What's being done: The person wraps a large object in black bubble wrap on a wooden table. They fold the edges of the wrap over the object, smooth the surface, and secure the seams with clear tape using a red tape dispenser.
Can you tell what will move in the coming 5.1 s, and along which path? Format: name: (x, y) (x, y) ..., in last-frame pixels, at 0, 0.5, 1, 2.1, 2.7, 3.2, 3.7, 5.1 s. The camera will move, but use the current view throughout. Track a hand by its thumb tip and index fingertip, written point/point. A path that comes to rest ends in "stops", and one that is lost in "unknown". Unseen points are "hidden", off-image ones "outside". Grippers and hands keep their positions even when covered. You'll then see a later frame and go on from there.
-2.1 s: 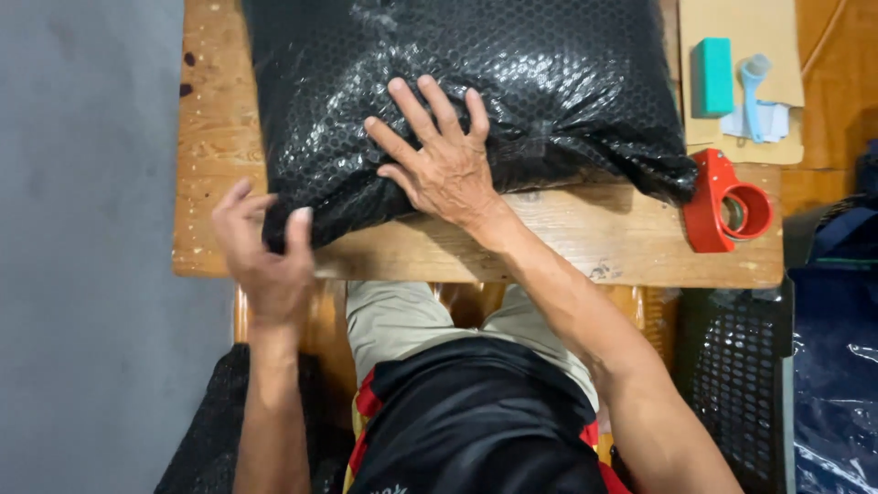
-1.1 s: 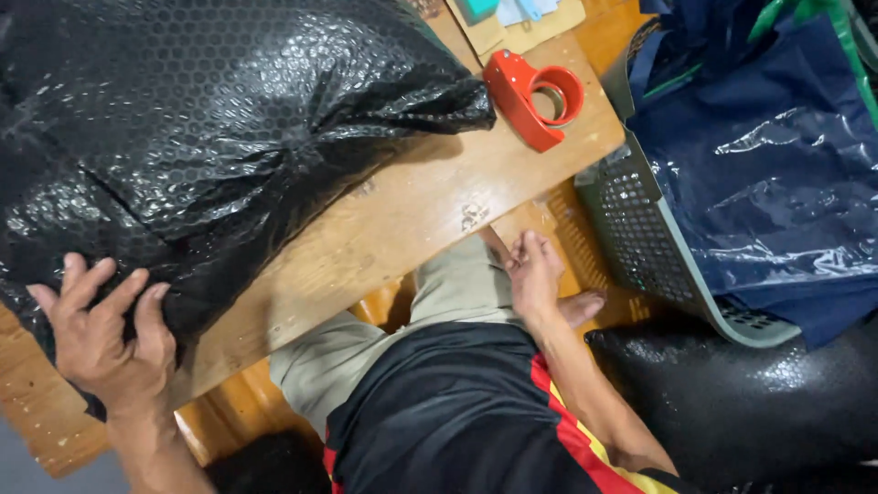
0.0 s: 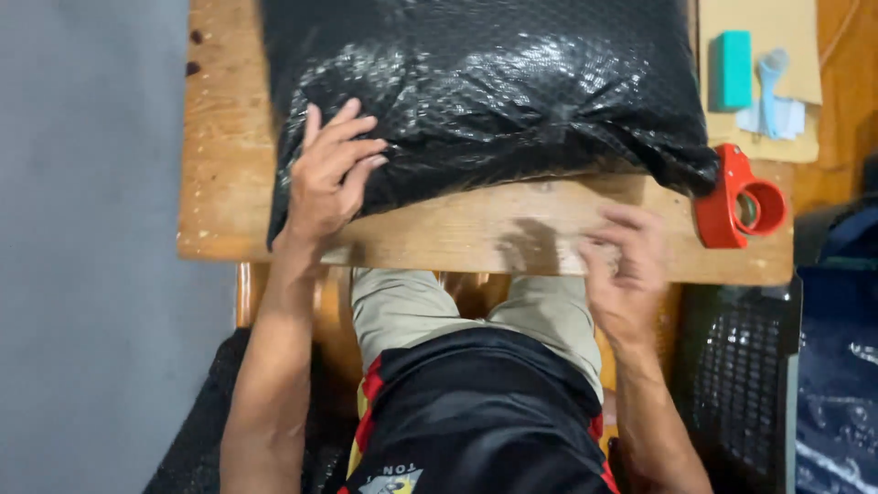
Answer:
piece of clear tape: hidden hidden (382, 156) (369, 159) (359, 167) (363, 159) (357, 154) (372, 146)
left hand: (382, 153)/(384, 148) (380, 154)/(380, 143) (400, 191)/(387, 159) (381, 159)/(372, 154) (381, 159)/(372, 158) (379, 156)/(370, 157) (378, 158)/(369, 159) (376, 152)/(382, 139)
right hand: (581, 238)/(588, 232) (397, 179)/(393, 159) (406, 166)/(407, 150) (398, 147)/(392, 145) (389, 163)/(385, 157) (385, 154)/(386, 143) (384, 148)/(402, 78) (380, 135)/(413, 82)

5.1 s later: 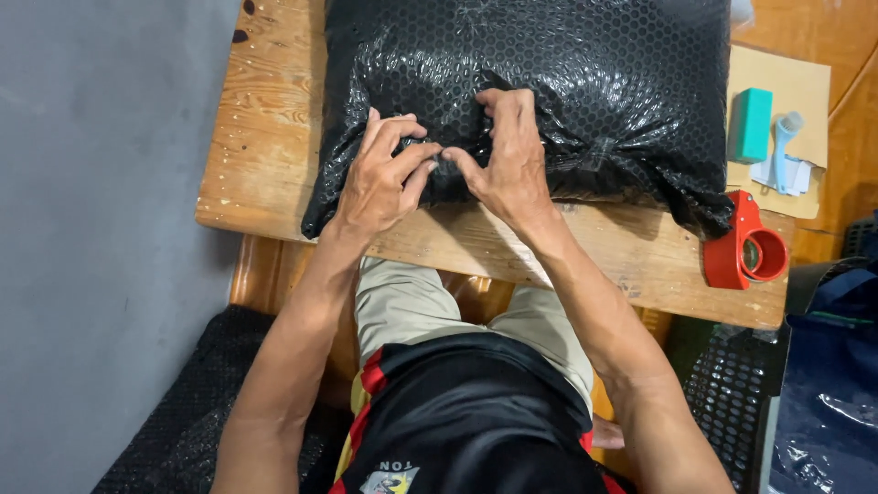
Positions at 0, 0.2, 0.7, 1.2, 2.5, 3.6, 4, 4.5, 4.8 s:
black bubble-wrapped package: (527, 80) (527, 80) (527, 80) (527, 80) (536, 80) (555, 103) stops
left hand: (430, 160)/(438, 148) (433, 159)/(438, 149) (437, 175)/(435, 148) (436, 154)/(435, 146) (378, 158)/(336, 115) (574, 234)/(592, 221) (641, 286)/(638, 286) (663, 303)/(660, 294) (666, 309)/(665, 296)
right hand: (442, 144)/(481, 99) (461, 149)/(478, 107) (463, 175)/(473, 110) (449, 146)/(480, 110) (658, 192)/(718, 148) (629, 287)/(683, 269) (662, 273)/(671, 260) (621, 268)/(652, 250) (614, 259)/(652, 247)

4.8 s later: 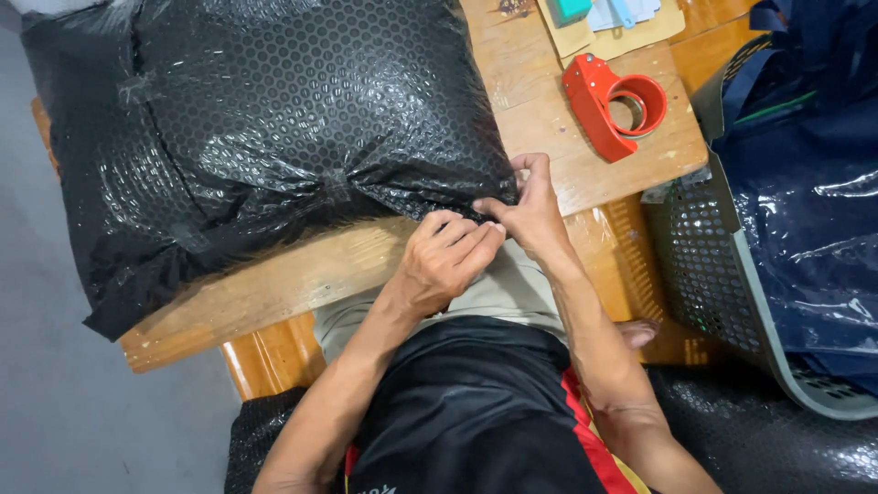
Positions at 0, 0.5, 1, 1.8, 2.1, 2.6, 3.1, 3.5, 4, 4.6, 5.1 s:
left hand: (492, 252)/(501, 233) (492, 235)/(498, 225) (486, 220)/(508, 204) (506, 205)/(494, 206) (516, 179)/(503, 182) (514, 172)/(504, 166) (517, 143)/(525, 123) (476, 232)/(446, 222) (479, 202)/(454, 201) (477, 216)/(462, 208) (476, 209)/(467, 233)
right hand: (483, 203)/(516, 168) (476, 198)/(499, 158) (487, 202)/(507, 162) (488, 234)/(510, 200) (503, 202)/(518, 197) (509, 181)/(515, 186) (503, 169)/(513, 172) (486, 182)/(489, 191) (501, 185)/(515, 173) (462, 207)/(498, 157) (486, 199)/(496, 183)

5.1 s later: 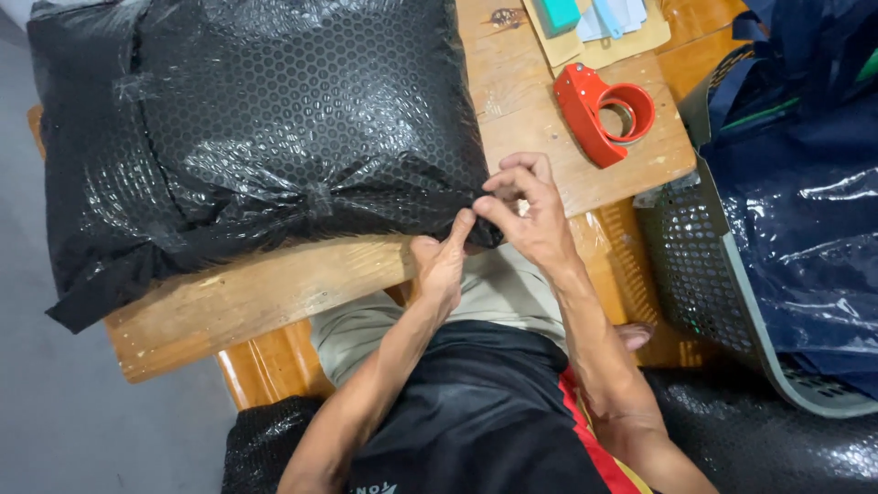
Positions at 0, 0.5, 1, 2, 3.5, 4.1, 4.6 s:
black bubble-wrapped package: (261, 126) (262, 131) (277, 125) (286, 120) (265, 127) stops
left hand: (469, 213)/(460, 238) (479, 215)/(467, 230) (484, 211)/(462, 218) stops
right hand: (478, 203)/(488, 188) (472, 195)/(482, 196) (469, 187)/(489, 188) (666, 184)/(651, 193) (480, 200)/(479, 198) (466, 197)/(483, 190) (465, 190)/(513, 155)

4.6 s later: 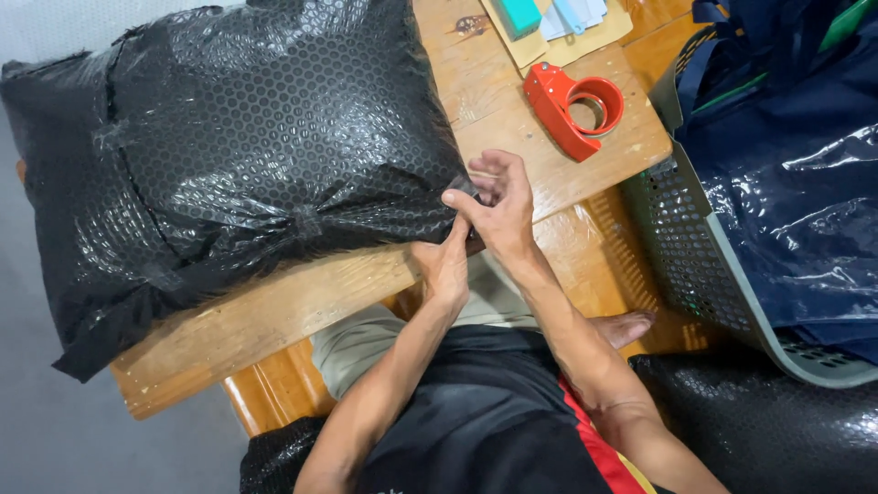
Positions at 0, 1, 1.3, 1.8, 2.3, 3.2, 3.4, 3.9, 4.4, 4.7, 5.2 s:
black bubble-wrapped package: (240, 156) (244, 153) (243, 154) (243, 154) (243, 153) (249, 149) (249, 149) (248, 150) (251, 147) (251, 153) (271, 158)
piece of clear tape: (462, 188) (453, 195) (454, 198) (454, 201) (457, 203) (448, 198) (450, 200) (452, 203) (453, 204) hidden hidden
left hand: (467, 219)/(446, 223) (441, 181)/(427, 219) (438, 189)/(427, 224) (434, 190)/(423, 226) (455, 189)/(431, 225) (431, 194)/(429, 229) (436, 181)/(435, 222) (437, 176)/(442, 215) (419, 197)/(438, 211) (245, 296)/(296, 304) (248, 352)/(242, 318)
right hand: (443, 196)/(488, 156) (446, 171)/(457, 170) (456, 187)/(461, 173) (440, 193)/(464, 169) (450, 216)/(463, 175) (445, 178)/(461, 177) (451, 179)/(459, 178) (458, 201)/(461, 175) (446, 224)/(459, 169) (463, 190)/(477, 149) (422, 130)/(419, 93)

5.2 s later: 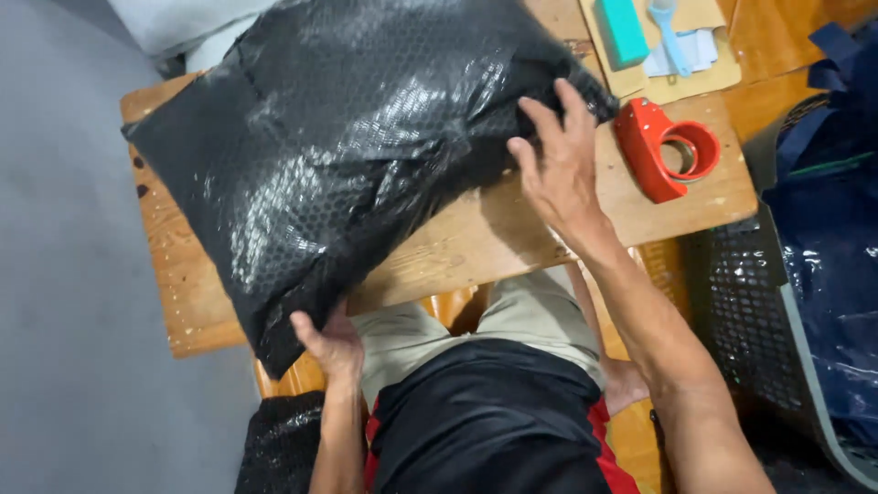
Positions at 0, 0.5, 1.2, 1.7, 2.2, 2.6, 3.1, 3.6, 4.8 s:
black bubble-wrapped package: (364, 137) (363, 126) (316, 145) (306, 148) (330, 132) (337, 124) (372, 123) (358, 128) (335, 132)
left hand: (297, 317)/(294, 283) (346, 338)/(277, 309) (317, 338)/(276, 341) (307, 340)/(291, 337) (314, 329)/(288, 320) (317, 326)/(309, 321) (322, 314)/(312, 319) (307, 332)/(302, 338) (312, 331)/(301, 324)
right hand: (516, 139)/(523, 103) (412, 216)/(416, 180) (300, 330)/(290, 316) (288, 344)/(275, 333) (280, 340)/(275, 320) (284, 333)/(290, 321) (305, 316)/(285, 303) (452, 291)/(458, 290) (752, 234)/(746, 233)

